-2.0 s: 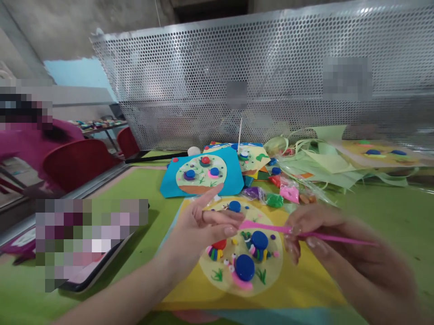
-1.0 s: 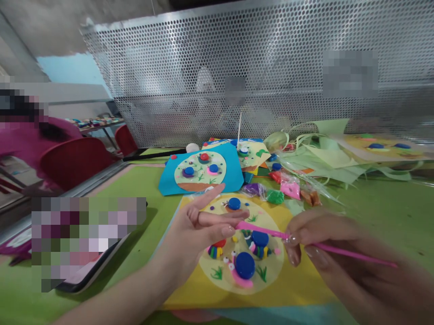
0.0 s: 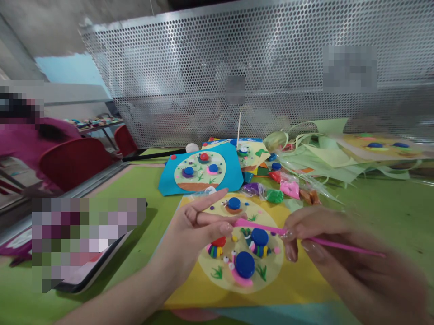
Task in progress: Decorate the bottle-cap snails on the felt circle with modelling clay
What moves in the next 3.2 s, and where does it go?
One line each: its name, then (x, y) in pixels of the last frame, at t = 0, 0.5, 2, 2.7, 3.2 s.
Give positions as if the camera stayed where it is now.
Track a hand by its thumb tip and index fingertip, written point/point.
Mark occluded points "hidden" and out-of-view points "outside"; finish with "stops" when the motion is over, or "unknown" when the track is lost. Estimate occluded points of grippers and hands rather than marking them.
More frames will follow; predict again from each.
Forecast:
pink plastic clay sculpting tool: (309, 238) (307, 236) (279, 216) (279, 214) (255, 226)
left hand: (236, 222)/(228, 191) (236, 224)/(227, 190) (239, 220)/(236, 199) (189, 171)/(202, 169) (203, 194)/(207, 189)
right hand: (300, 239)/(295, 243) (294, 235)/(288, 236) (285, 213)/(282, 215) (283, 210)/(279, 214) (251, 228)/(251, 230)

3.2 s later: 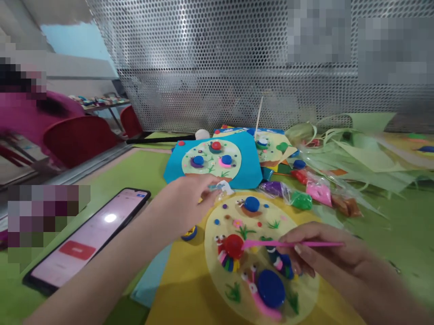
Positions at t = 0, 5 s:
left hand: (219, 191)/(222, 184) (264, 226)/(250, 187)

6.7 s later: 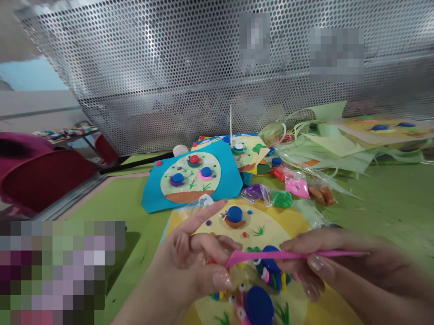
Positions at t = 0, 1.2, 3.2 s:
pink plastic clay sculpting tool: (297, 255) hidden (295, 221)
left hand: (234, 271)/(222, 206) (229, 255)/(227, 215) (204, 207)/(207, 191)

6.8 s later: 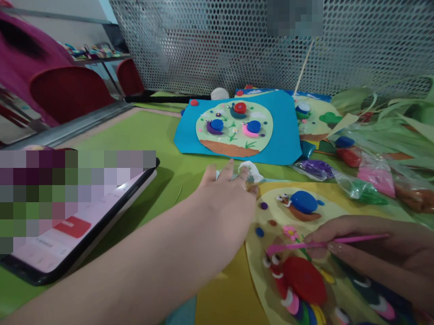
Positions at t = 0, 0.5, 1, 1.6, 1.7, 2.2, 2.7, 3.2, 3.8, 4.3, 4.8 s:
pink plastic clay sculpting tool: (328, 244) (329, 245) (336, 248) (337, 250) (338, 250) (335, 248) (334, 244) outside (425, 225) (386, 242) (377, 250)
plastic bag of black clay: hidden hidden hidden hidden hidden hidden hidden outside outside (406, 265) (404, 271)
right hand: (322, 242)/(311, 241) (324, 249)/(314, 250) (326, 250)/(315, 249) (326, 251)/(314, 251) (327, 250)/(313, 247) (330, 248)/(317, 250) (330, 240)/(311, 244) outside outside (365, 274)/(364, 237) (353, 269)/(349, 236)

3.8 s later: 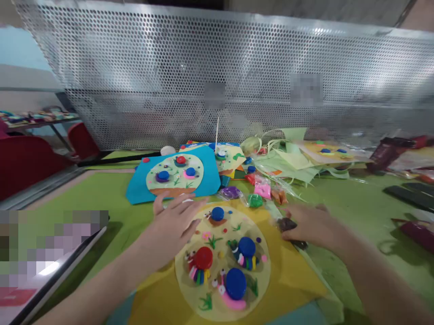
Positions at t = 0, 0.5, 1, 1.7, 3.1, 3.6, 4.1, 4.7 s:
pink plastic clay sculpting tool: (244, 217) (236, 231) (233, 237) (234, 235) (238, 221) (244, 214) hidden hidden
plastic bag of black clay: (292, 230) (233, 239) (231, 243) (231, 241) (234, 229) (242, 218) (285, 206) hidden
left hand: (194, 219)/(207, 206) (208, 232)/(219, 204) (207, 234)/(206, 188) (210, 232)/(210, 194) (205, 217)/(199, 191) (207, 224)/(198, 190) (207, 224)/(196, 187) (213, 234)/(197, 187)
right hand: (287, 231)/(287, 224) (232, 253)/(226, 232) (227, 252)/(221, 233) (229, 252)/(221, 232) (233, 240)/(227, 221) (240, 225)/(235, 211) (282, 207)/(287, 210) (252, 214)/(246, 212)

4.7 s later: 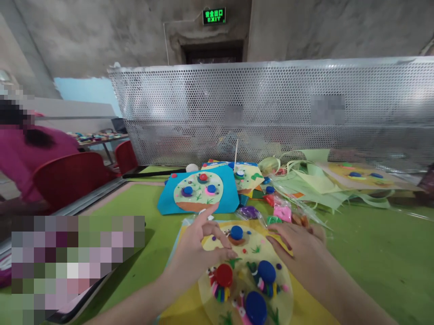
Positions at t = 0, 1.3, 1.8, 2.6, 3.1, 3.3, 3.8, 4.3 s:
left hand: (236, 249)/(221, 203) (252, 301)/(261, 245) (248, 294)/(257, 243) (250, 297)/(269, 248) (249, 292)/(249, 236) (254, 311)/(259, 246) (246, 294)/(255, 239) (254, 292)/(239, 237)
right hand: (272, 235)/(266, 233) (250, 269)/(258, 267) (253, 264)/(261, 260) (255, 269)/(263, 269) (250, 275)/(263, 266) (247, 281)/(260, 280) (251, 281)/(260, 272) (255, 278)/(266, 268)

